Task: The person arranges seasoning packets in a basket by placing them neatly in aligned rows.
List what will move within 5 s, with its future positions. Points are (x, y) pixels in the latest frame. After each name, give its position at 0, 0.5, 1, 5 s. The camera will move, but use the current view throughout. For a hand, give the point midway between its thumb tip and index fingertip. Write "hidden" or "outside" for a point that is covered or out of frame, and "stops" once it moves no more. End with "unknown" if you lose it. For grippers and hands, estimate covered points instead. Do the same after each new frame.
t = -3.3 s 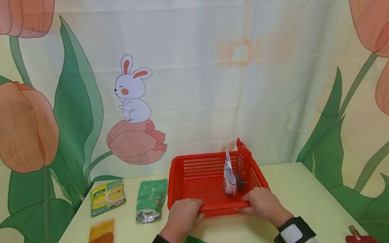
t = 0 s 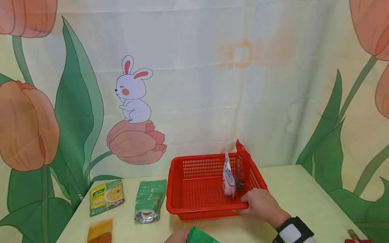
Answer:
bright green seasoning pouch: (201, 237) (208, 232) (210, 232) (207, 183)
left hand: (200, 234) (200, 225) (202, 225) (202, 186)

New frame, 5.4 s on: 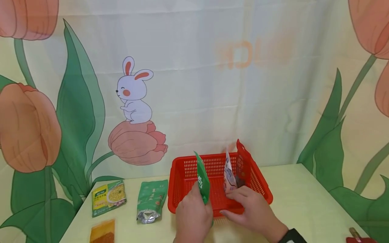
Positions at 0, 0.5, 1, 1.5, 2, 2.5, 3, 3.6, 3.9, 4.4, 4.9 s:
bright green seasoning pouch: (203, 180) (204, 181) (208, 173) (211, 173) (214, 176) (216, 177) (218, 177) (220, 174) (221, 176) (219, 179) (219, 179)
left hand: (201, 185) (202, 183) (203, 170) (206, 165) (207, 165) (209, 167) (213, 170) (217, 175) (217, 175) (212, 188) (208, 199)
right hand: (215, 195) (227, 200) stops

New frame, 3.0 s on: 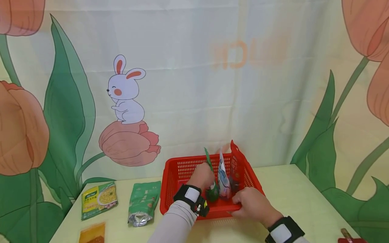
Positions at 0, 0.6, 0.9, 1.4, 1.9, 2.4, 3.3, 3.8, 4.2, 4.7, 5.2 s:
green salt pouch with silver bottom: (143, 202) (143, 202) (143, 202) (143, 202) (143, 202) (143, 202) (147, 200) (146, 201) (146, 200) (147, 198) (148, 196)
left hand: (207, 172) (210, 176) (210, 176) (205, 189) (201, 201) (188, 196) (143, 189) (140, 194) (142, 197) (145, 201) (146, 199)

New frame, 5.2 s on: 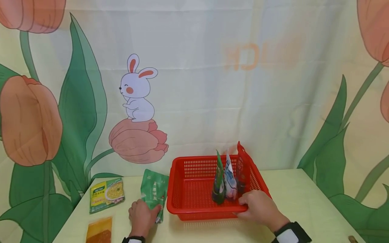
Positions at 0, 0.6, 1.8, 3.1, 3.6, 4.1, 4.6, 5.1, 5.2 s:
green salt pouch with silver bottom: (154, 193) (150, 186) (172, 178) (218, 200) (219, 197) (221, 188) (211, 182) (209, 178) (209, 177)
left hand: (152, 196) (148, 189) (172, 178) (208, 203) (208, 202) (207, 184) (210, 178) (207, 184) (205, 182)
right hand: (227, 203) (227, 202) (227, 202) (204, 197) (204, 195) (204, 182) unknown

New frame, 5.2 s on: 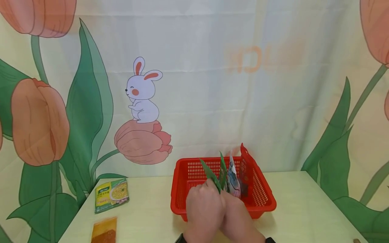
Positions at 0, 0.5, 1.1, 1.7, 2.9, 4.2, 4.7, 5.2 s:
green salt pouch with silver bottom: (213, 178) (208, 183) (207, 186) (211, 182) stops
left hand: (209, 183) (203, 176) (201, 168) (205, 165) (206, 173) (210, 200) (205, 207) (203, 206)
right hand: (204, 195) (215, 201) (229, 206) stops

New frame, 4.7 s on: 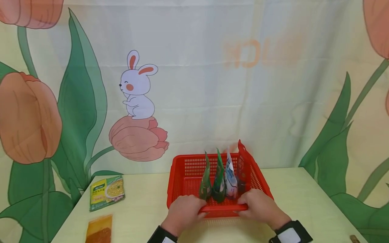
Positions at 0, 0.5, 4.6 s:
red spouted sauce pouch: (354, 240) (354, 240) (292, 221)
right hand: (227, 203) (226, 202) (274, 222)

